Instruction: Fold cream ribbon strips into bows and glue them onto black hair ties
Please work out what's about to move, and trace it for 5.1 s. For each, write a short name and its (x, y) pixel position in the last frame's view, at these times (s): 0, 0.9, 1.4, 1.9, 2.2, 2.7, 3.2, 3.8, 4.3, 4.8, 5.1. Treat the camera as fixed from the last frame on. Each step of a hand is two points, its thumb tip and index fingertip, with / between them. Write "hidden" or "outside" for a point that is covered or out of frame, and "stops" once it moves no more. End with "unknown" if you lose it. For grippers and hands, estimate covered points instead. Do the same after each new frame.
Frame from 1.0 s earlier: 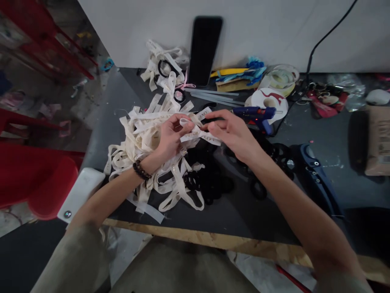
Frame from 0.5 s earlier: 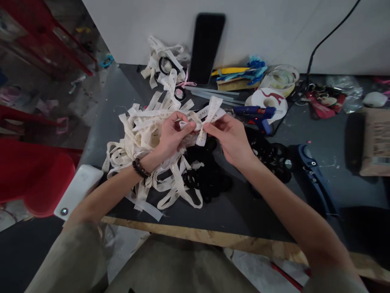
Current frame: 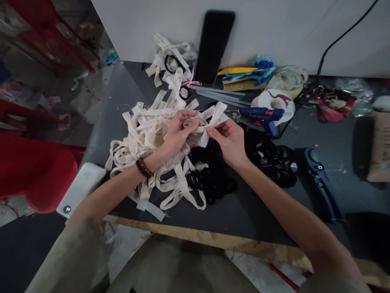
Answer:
left hand: (202, 118)/(193, 118) (213, 132)/(199, 122) (208, 127)/(194, 111) (207, 126)/(193, 107) (202, 119)/(193, 113) (206, 127)/(196, 110) (208, 130)/(199, 111) (208, 129)/(197, 110) (209, 126)/(196, 129) (209, 129)/(195, 124) (210, 132)/(201, 116)
right hand: (206, 126)/(208, 124) (208, 127)/(210, 131) (227, 121)/(220, 129) (205, 129)/(217, 127) (208, 127)/(223, 119) (204, 128)/(218, 115) (204, 128)/(216, 115) (209, 123)/(221, 113) (201, 130)/(209, 123) (204, 126)/(215, 118) (207, 122)/(216, 115)

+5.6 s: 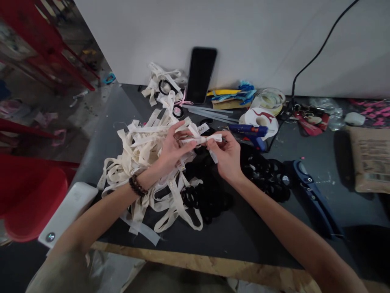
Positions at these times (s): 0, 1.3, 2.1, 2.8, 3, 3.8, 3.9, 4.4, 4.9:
cream ribbon bow: (203, 139) (201, 146) (200, 147) (199, 148) (200, 149) (198, 148) (198, 148) (198, 148) (201, 148)
left hand: (197, 143)/(186, 123) (204, 147)/(189, 128) (205, 147)/(195, 148) (198, 144)/(195, 143) (200, 144)/(196, 146) (189, 144)/(192, 145) (189, 143)/(194, 145) (190, 145)/(196, 147) (200, 146)/(198, 148)
right hand: (204, 139)/(208, 140) (204, 138)/(207, 144) (199, 142)/(205, 150) (196, 147)/(197, 152) (195, 146)/(197, 152) (196, 146)/(198, 152) (196, 146)/(198, 152) (196, 145)/(197, 150) (196, 144)/(200, 152)

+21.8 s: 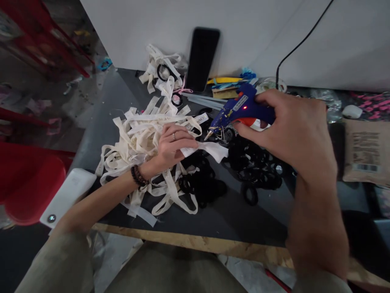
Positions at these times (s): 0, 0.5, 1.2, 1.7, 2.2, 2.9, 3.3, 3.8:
cream ribbon bow: (204, 149) (204, 150) (205, 151) (204, 152) (203, 150) (196, 135) (190, 127) (193, 131)
blue hot glue gun: (240, 107) (236, 111) (236, 113) (256, 94) (259, 107) (251, 118) stops
left hand: (195, 146)/(195, 146) (194, 143)/(194, 146) (194, 146)/(193, 148) (194, 148)/(192, 150) (195, 149)/(191, 148) (189, 130)/(185, 136) (188, 127)/(180, 130) (191, 130)/(183, 134)
right hand: (234, 122)/(242, 108) (236, 122)/(241, 120) (236, 124)/(238, 124) (236, 111)/(254, 93) (252, 113)/(249, 95) (250, 122)/(253, 107) (208, 174)/(210, 175) (206, 160)/(207, 164)

